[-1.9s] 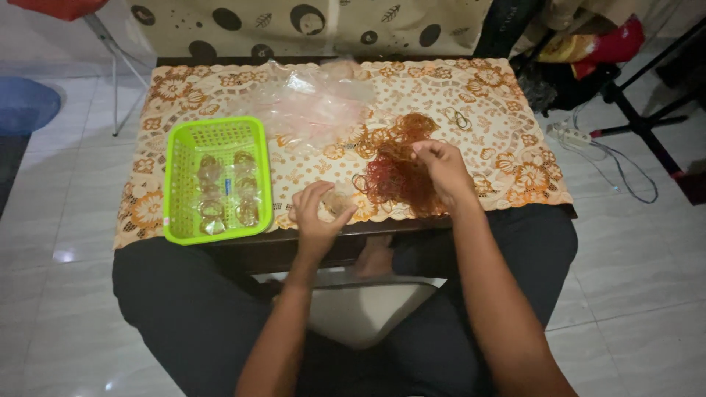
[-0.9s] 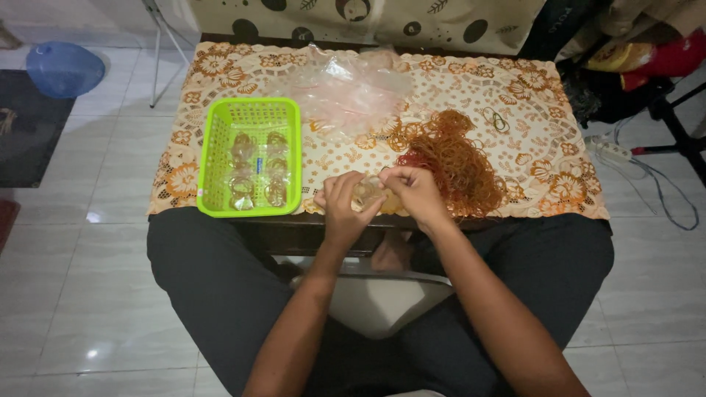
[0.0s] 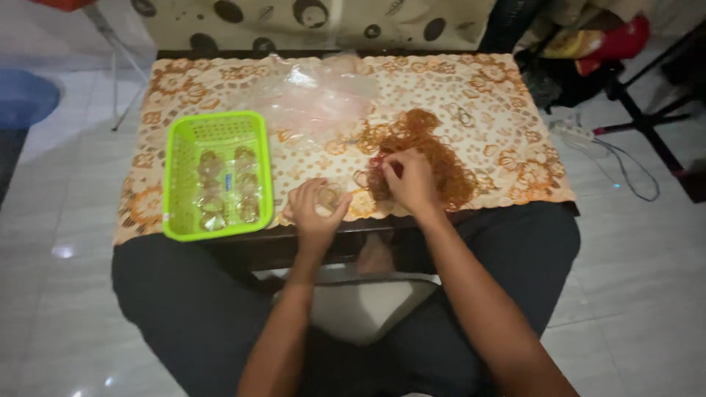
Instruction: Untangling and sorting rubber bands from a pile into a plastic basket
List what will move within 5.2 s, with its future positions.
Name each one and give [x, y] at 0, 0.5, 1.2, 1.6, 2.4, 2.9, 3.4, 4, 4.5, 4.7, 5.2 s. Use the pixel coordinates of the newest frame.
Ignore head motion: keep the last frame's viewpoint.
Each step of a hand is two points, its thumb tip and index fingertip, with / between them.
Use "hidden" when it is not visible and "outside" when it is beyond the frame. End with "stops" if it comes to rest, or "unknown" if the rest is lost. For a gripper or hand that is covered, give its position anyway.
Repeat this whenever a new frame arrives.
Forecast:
small clear plastic bag of rubber bands: [328, 198] [330, 199] [332, 200] [328, 199] [327, 196] [329, 200] [333, 198] [334, 201] [337, 202] [339, 200] [342, 199]
brown rubber band: hidden hidden [398, 157] [345, 181] [337, 189] hidden hidden hidden hidden hidden hidden
brown rubber band: hidden hidden hidden hidden hidden hidden hidden [431, 157] [386, 173] [364, 184] [352, 190]
left hand: [348, 198]/[326, 182] [349, 201]/[326, 185] [355, 203]/[333, 188] [350, 197]/[326, 184] [342, 198]/[323, 183] [349, 201]/[324, 186] [350, 203]/[327, 187] [352, 204]/[330, 187] [360, 207]/[339, 187] stops
right hand: [383, 165]/[382, 161] [423, 159]/[429, 162] [399, 152]/[400, 146] [352, 178]/[354, 170] [346, 189]/[346, 183] [423, 161]/[426, 157] [422, 166]/[422, 157] [431, 153]/[431, 148] [389, 167]/[389, 160] [366, 182]/[366, 173] [357, 192]/[354, 185]

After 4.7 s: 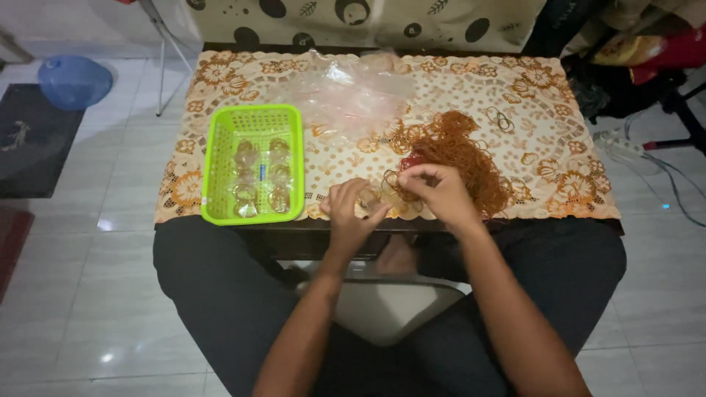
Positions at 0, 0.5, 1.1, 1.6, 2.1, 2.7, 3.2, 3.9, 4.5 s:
brown rubber band: [396, 185] [383, 191] hidden hidden hidden hidden hidden hidden hidden
brown rubber band: hidden hidden hidden hidden [485, 167] [420, 180] [387, 194] [380, 197] hidden
right hand: [398, 183]/[399, 175] [388, 193]/[386, 186] [422, 174]/[420, 170] [476, 170]/[484, 167] [485, 165]/[488, 168] [422, 175]/[421, 172] [396, 197]/[394, 192] [387, 199]/[384, 189] [466, 164]/[472, 150]

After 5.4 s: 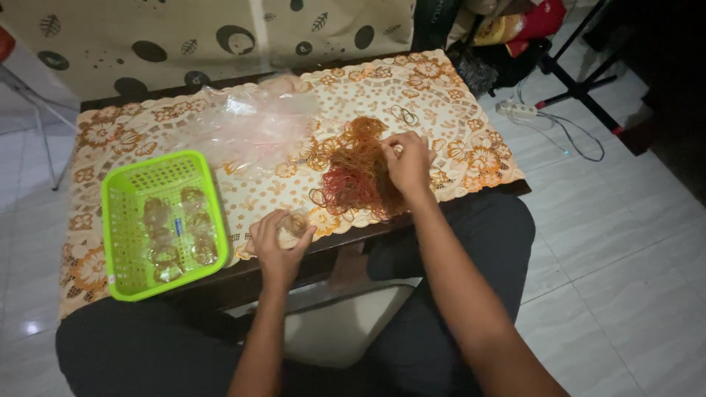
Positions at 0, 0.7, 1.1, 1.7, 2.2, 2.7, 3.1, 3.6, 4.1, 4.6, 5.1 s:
brown rubber band: [384, 149] [323, 198] [308, 213] [298, 219] hidden hidden hidden hidden hidden hidden hidden
left hand: [314, 229]/[289, 214] [315, 229]/[287, 212] [316, 229]/[290, 209] [309, 229]/[292, 210] [302, 224]/[289, 212] [316, 232]/[294, 202] [299, 218]/[302, 211] [292, 218]/[296, 210] [281, 213]/[285, 203] [280, 211]/[284, 202] [289, 215]/[287, 208]
right hand: [382, 147]/[384, 149] [326, 195]/[324, 189] [316, 211]/[310, 204] [303, 217]/[300, 214] [291, 223]/[298, 238] [303, 222]/[295, 225] [305, 211]/[292, 202] [292, 209]/[292, 223] [302, 200]/[295, 204] [305, 211]/[302, 199] [312, 213]/[301, 194]

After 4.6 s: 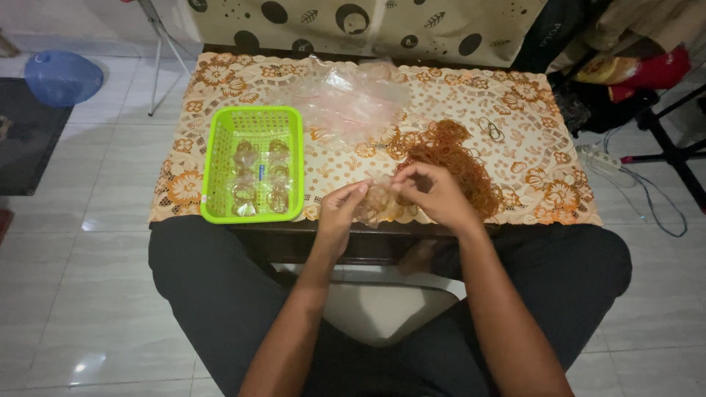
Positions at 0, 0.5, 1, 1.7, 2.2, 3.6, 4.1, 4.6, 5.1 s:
left hand: [367, 187]/[372, 180] [374, 193]/[374, 186] [373, 194]/[370, 192] [378, 198]/[378, 193] [378, 196]/[377, 192] [371, 193]/[370, 189] [372, 193]/[370, 188] [378, 198]/[379, 195] [375, 198]/[375, 195]
right hand: [392, 193]/[391, 181] [396, 197]/[390, 177] [396, 201]/[391, 173] [380, 201]/[380, 194] [385, 198]/[385, 192] [399, 192]/[399, 187] [399, 193]/[400, 188] [381, 201]/[381, 196] [379, 203]/[381, 198]

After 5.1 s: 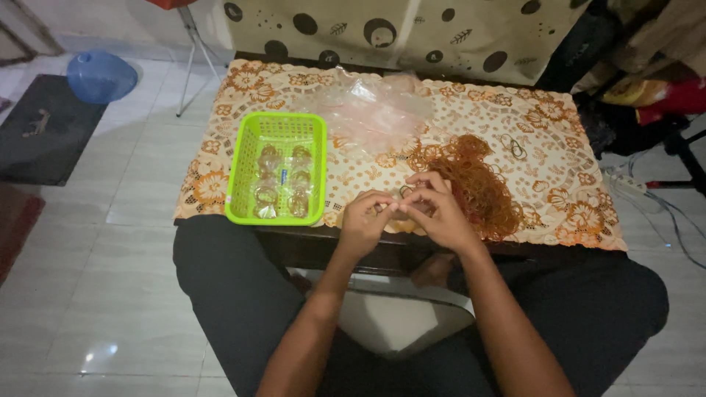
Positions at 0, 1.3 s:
small clear plastic bag of rubber bands: [397, 213] [384, 202]
right hand: [400, 212]/[402, 207] [400, 190]/[403, 193]

